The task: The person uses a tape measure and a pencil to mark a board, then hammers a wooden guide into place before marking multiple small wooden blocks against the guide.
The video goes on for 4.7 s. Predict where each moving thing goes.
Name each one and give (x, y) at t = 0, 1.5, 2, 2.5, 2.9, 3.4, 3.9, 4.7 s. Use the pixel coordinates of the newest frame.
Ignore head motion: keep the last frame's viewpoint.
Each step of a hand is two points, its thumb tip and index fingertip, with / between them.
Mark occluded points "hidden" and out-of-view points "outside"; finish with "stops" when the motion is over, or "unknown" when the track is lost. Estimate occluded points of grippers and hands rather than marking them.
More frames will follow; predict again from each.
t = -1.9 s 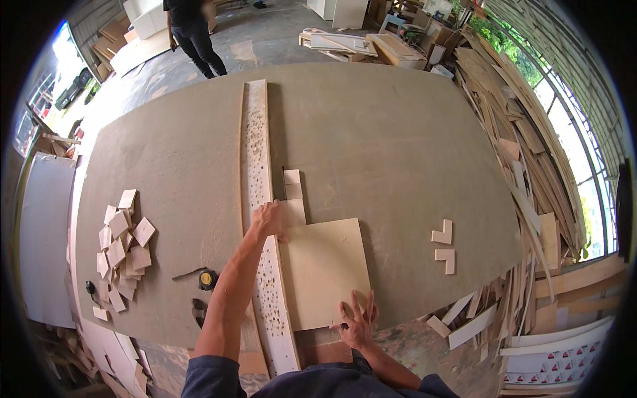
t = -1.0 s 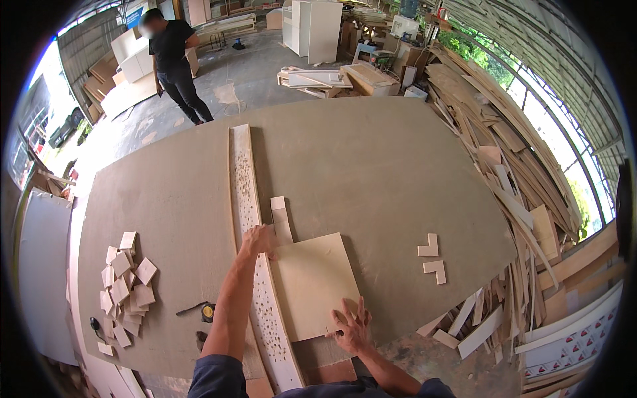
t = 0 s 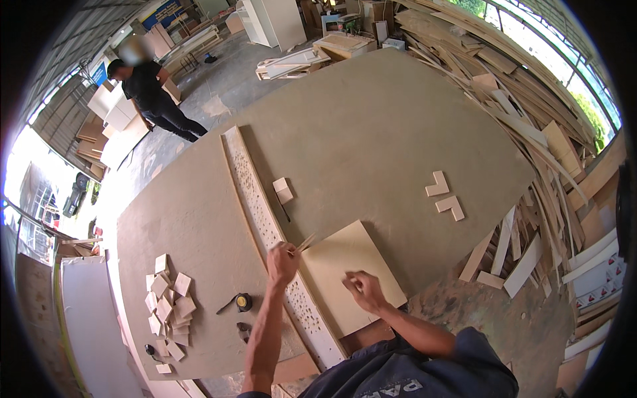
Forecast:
large square plywood board: (351, 278) (351, 278) (351, 278) (350, 280) (353, 280) (346, 268) (342, 262) (336, 252)
small pale wooden block: (306, 243) (302, 242) (302, 240) (307, 239) (309, 240) (306, 228) (303, 221) (297, 215)
left hand: (296, 251)/(295, 251) (306, 267)/(286, 233) (302, 268)/(288, 238) (304, 265)/(292, 244) (306, 267)/(289, 242) (300, 255)/(284, 232) (294, 243)/(285, 230) (289, 236)/(281, 225)
right hand: (345, 281)/(347, 273) (310, 238)/(314, 235) (311, 235)/(314, 234) (371, 330)/(371, 304) (377, 327)/(376, 304) (370, 313)/(369, 292) unknown

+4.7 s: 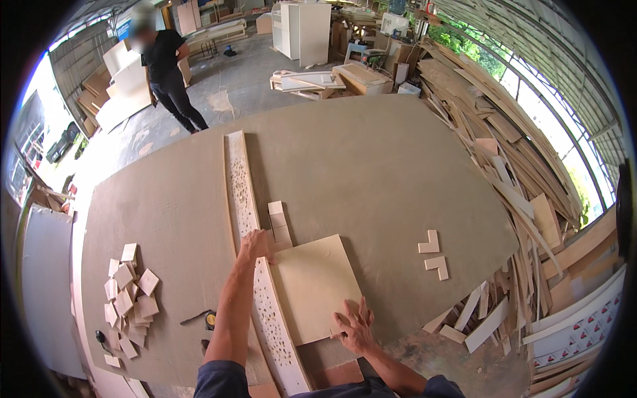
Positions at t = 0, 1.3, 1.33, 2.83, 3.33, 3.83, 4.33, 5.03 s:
large square plywood board: (317, 289) (326, 318) stops
small pale wooden block: (280, 239) (305, 300) (308, 303) (414, 228) stops
small pale wooden block: (148, 283) (148, 283) (148, 283) (145, 278) (271, 279) (292, 264) (284, 268) (283, 269)
left hand: (269, 260)/(263, 247) (305, 309)/(308, 306) (308, 313)/(311, 308) (148, 283)/(147, 283) (261, 287)/(262, 279) (261, 290)/(257, 282) (270, 286)/(260, 266) (283, 293)/(271, 260)
right hand: (333, 338)/(334, 317) (328, 286)/(319, 293) (329, 288)/(323, 295) (381, 298)/(381, 298) (302, 275)/(303, 267) (298, 260)/(303, 257) (292, 269)/(297, 264) (293, 274)/(294, 265)

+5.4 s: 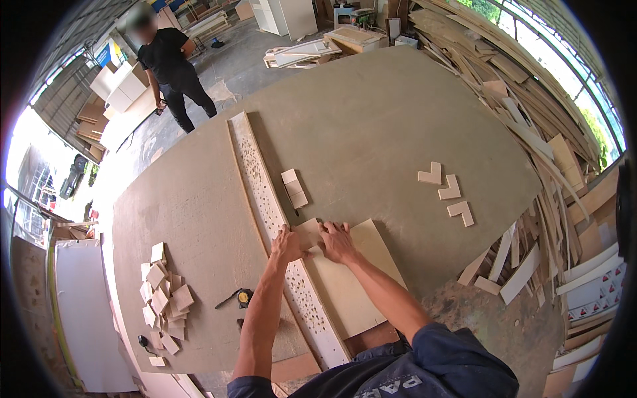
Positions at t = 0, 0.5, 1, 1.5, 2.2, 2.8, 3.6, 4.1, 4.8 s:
large square plywood board: (356, 279) (354, 279) (355, 275) (349, 263) (341, 252) (342, 259) (355, 279) stops
small pale wooden block: (308, 234) (308, 235) (308, 231) (304, 220) (298, 210) (297, 217) (315, 240) (313, 224) (306, 236)
left hand: (310, 258)/(295, 239) (308, 260)/(292, 234) (305, 258)/(290, 231) (301, 246)/(286, 221) (294, 234)/(282, 218) (292, 239)/(282, 223) (305, 249)/(303, 248) (314, 262)/(309, 258) (308, 258)/(291, 225)
right hand: (321, 246)/(322, 227) (377, 330)/(380, 301) (379, 324)/(377, 303) (373, 314)/(371, 293) (366, 304)/(364, 280) (366, 308)/(364, 287) (340, 267)/(341, 267) (320, 218)/(324, 218) (317, 233)/(319, 228)

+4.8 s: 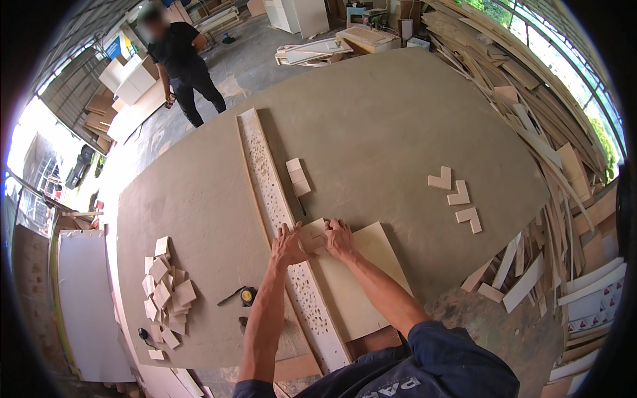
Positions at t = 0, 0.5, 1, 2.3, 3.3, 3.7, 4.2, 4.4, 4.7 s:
large square plywood board: (359, 282) (359, 282) (362, 281) (355, 260) (348, 252) (357, 265) (364, 278) stops
small pale wooden block: (314, 235) (312, 233) (318, 233) (310, 214) (308, 205) (315, 225) (317, 236) (334, 262) (370, 253)
left hand: (314, 258)/(298, 224) (310, 262)/(296, 232) (313, 261)/(301, 238) (304, 240)/(295, 224) (301, 232)/(292, 217) (305, 244)/(301, 228) (300, 236)/(301, 231) (329, 267)/(330, 265) (350, 279)/(350, 269)
right hand: (324, 232)/(326, 227) (333, 253)/(334, 238) (378, 333)/(376, 312) (370, 312)/(367, 290) (365, 303)/(363, 280) (371, 316)/(369, 295) (370, 310)/(370, 295) (371, 255)/(361, 259) (386, 241)/(383, 240)

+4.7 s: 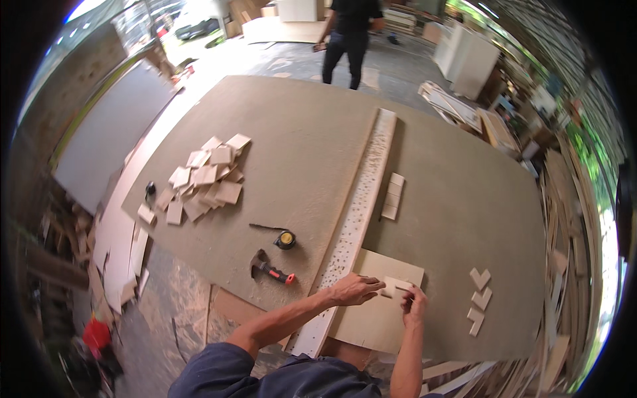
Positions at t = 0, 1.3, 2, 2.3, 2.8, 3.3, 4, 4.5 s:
small pale wooden block: (394, 288) (477, 270) stops
small pinkish wooden block: hidden (305, 235) (372, 240) (368, 241) (368, 240) (369, 241) (370, 240) (373, 229)
left hand: (376, 293)/(382, 285) (310, 247)/(303, 221) (340, 258)/(339, 243) (337, 253)/(336, 238) (350, 261)/(363, 223) (351, 260)/(357, 229) (350, 259)/(358, 224) (355, 248)/(360, 217)
right hand: (415, 288)/(413, 285) (397, 272)/(397, 266) (382, 241)/(386, 240) (375, 246)/(381, 243) (378, 248)/(383, 240) (373, 277)/(390, 262) (351, 349)/(368, 331) (354, 338)/(372, 320)

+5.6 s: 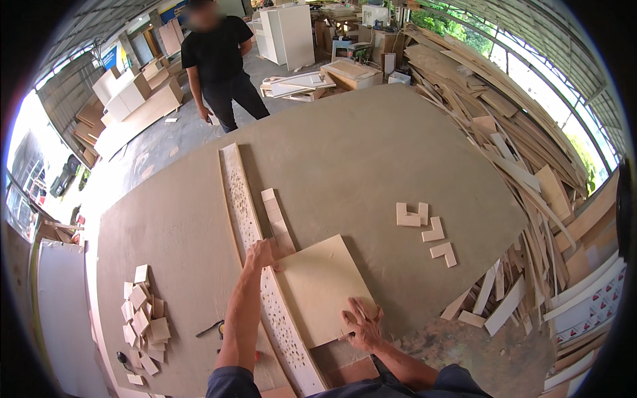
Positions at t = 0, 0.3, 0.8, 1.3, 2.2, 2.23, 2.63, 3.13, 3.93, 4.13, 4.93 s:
large square plywood board: (325, 290) (324, 291) (335, 314) (339, 316) (339, 316) (339, 316) (339, 316) (339, 316) (332, 307) (331, 302) (324, 289)
small pinkish wooden block: (282, 246) (281, 247) (289, 270) (300, 282) (290, 272) (291, 272) (294, 269) (296, 270) (289, 261) (289, 256) (282, 244)
left hand: (279, 271)/(265, 249) (278, 272)/(265, 249) (281, 277)/(272, 267) (310, 299)/(307, 295) (289, 290)/(272, 264) (293, 292)/(274, 263) (293, 294)/(278, 264) (294, 294)/(277, 266) (287, 286)/(272, 261) (285, 282)/(271, 257) (279, 267)/(267, 249)
right hand: (343, 338)/(343, 315) (342, 340)/(343, 317) (354, 363)/(356, 343) (307, 280)/(309, 282) (298, 270)/(302, 261) (299, 270)/(302, 262) (303, 274)/(305, 261) (358, 360)/(363, 332) (358, 353)/(356, 330) (356, 350)/(354, 326) (347, 336)/(348, 311)

